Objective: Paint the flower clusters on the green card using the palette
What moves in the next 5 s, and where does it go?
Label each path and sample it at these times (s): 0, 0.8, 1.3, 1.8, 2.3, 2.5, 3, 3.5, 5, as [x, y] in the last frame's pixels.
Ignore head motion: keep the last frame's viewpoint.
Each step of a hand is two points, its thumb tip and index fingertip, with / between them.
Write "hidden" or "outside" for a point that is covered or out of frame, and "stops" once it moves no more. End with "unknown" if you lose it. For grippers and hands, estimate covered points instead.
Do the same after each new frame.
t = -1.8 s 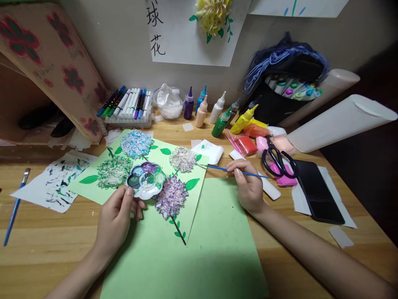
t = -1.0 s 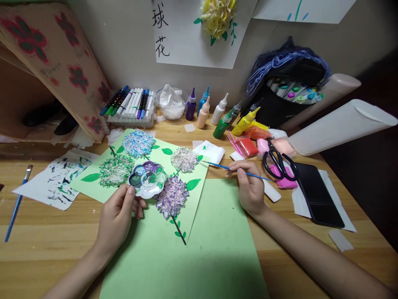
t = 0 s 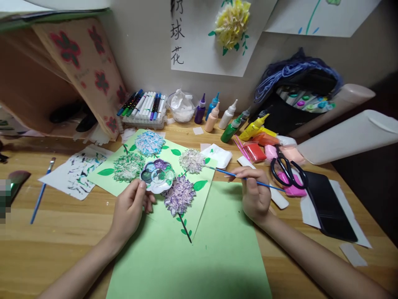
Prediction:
thin blue paintbrush: [245, 179] [201, 175] [204, 172] [239, 168] [240, 170] [237, 170] [241, 172] [236, 171] [235, 187]
right hand: [248, 177]/[237, 177] [202, 176]/[192, 176] [205, 171]/[195, 174] [243, 164]/[237, 167] [242, 166]/[233, 170] [241, 166]/[232, 169] [246, 167]/[237, 173] [238, 167]/[228, 172] [235, 187]/[223, 186]

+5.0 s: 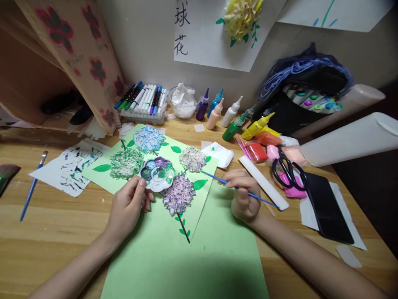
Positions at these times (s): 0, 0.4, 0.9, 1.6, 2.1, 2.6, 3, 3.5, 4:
thin blue paintbrush: [238, 189] [204, 184] [204, 183] [203, 181] [204, 180] [210, 180] [203, 183] [198, 185] [201, 183]
right hand: [238, 189]/[225, 187] [204, 186]/[192, 183] [206, 183]/[194, 182] [204, 181]/[193, 181] [207, 179]/[194, 180] [212, 179]/[199, 178] [203, 186]/[190, 182] [199, 189]/[185, 183] [203, 185]/[188, 182]

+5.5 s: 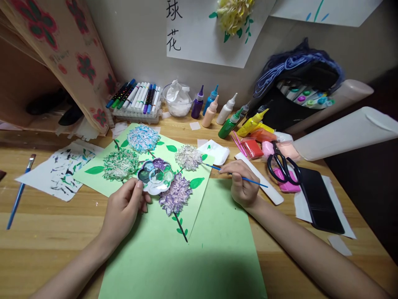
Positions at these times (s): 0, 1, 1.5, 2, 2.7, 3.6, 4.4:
thin blue paintbrush: [235, 174] [237, 179] [234, 174] [240, 176] [238, 166] [239, 151] [192, 164]
right hand: [234, 174]/[220, 174] [237, 180]/[221, 177] [237, 174]/[222, 175] [242, 174]/[224, 175] [238, 165]/[223, 164] [245, 144]/[223, 157] [185, 163]/[177, 175]

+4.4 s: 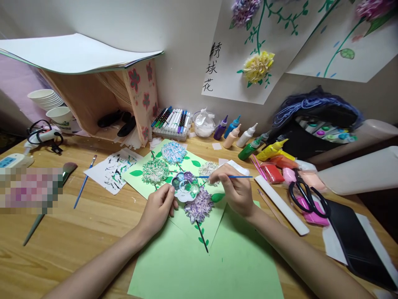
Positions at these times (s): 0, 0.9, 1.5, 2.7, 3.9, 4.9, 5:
thin blue paintbrush: [223, 176] [255, 175] [256, 175] [254, 174] [256, 173] [227, 176] [224, 178]
right hand: [218, 175]/[209, 184] [259, 171]/[246, 175] [261, 172]/[248, 175] [261, 170]/[251, 173] [263, 170]/[253, 173] [225, 173]/[215, 178] [221, 176]/[211, 180]

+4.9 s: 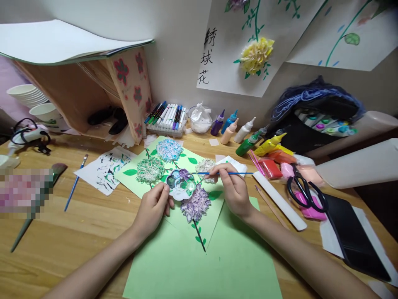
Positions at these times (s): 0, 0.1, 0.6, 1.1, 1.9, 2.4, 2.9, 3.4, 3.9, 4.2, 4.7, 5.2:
thin blue paintbrush: [223, 174] [221, 176] [220, 178] [225, 170] [255, 168] [253, 169] [254, 169] [255, 169] [256, 171] [255, 170] [254, 167] [261, 170]
right hand: [221, 171]/[211, 176] [217, 174]/[207, 178] [216, 176]/[205, 179] [230, 165]/[218, 169] [265, 165]/[250, 168] [260, 166]/[246, 166] [260, 166]/[247, 167] [262, 166]/[249, 168] [267, 168]/[254, 170] [261, 166]/[251, 168] [261, 163]/[251, 166] [268, 165]/[256, 168]

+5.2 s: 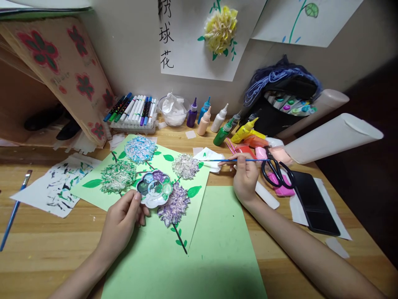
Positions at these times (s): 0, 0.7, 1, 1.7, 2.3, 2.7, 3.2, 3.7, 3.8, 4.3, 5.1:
thin blue paintbrush: [235, 160] [231, 159] [231, 158] [233, 159] [232, 157] [232, 157] [229, 162] [202, 205] [199, 207] [193, 206] [224, 164]
right hand: [240, 155]/[230, 159] [236, 154]/[227, 157] [237, 153]/[228, 157] [240, 153]/[229, 157] [240, 150]/[230, 156] [240, 150]/[230, 156] [241, 160]/[229, 163] [202, 209]/[186, 201] [198, 209]/[183, 201] [193, 209]/[177, 201] [225, 161]/[218, 162]

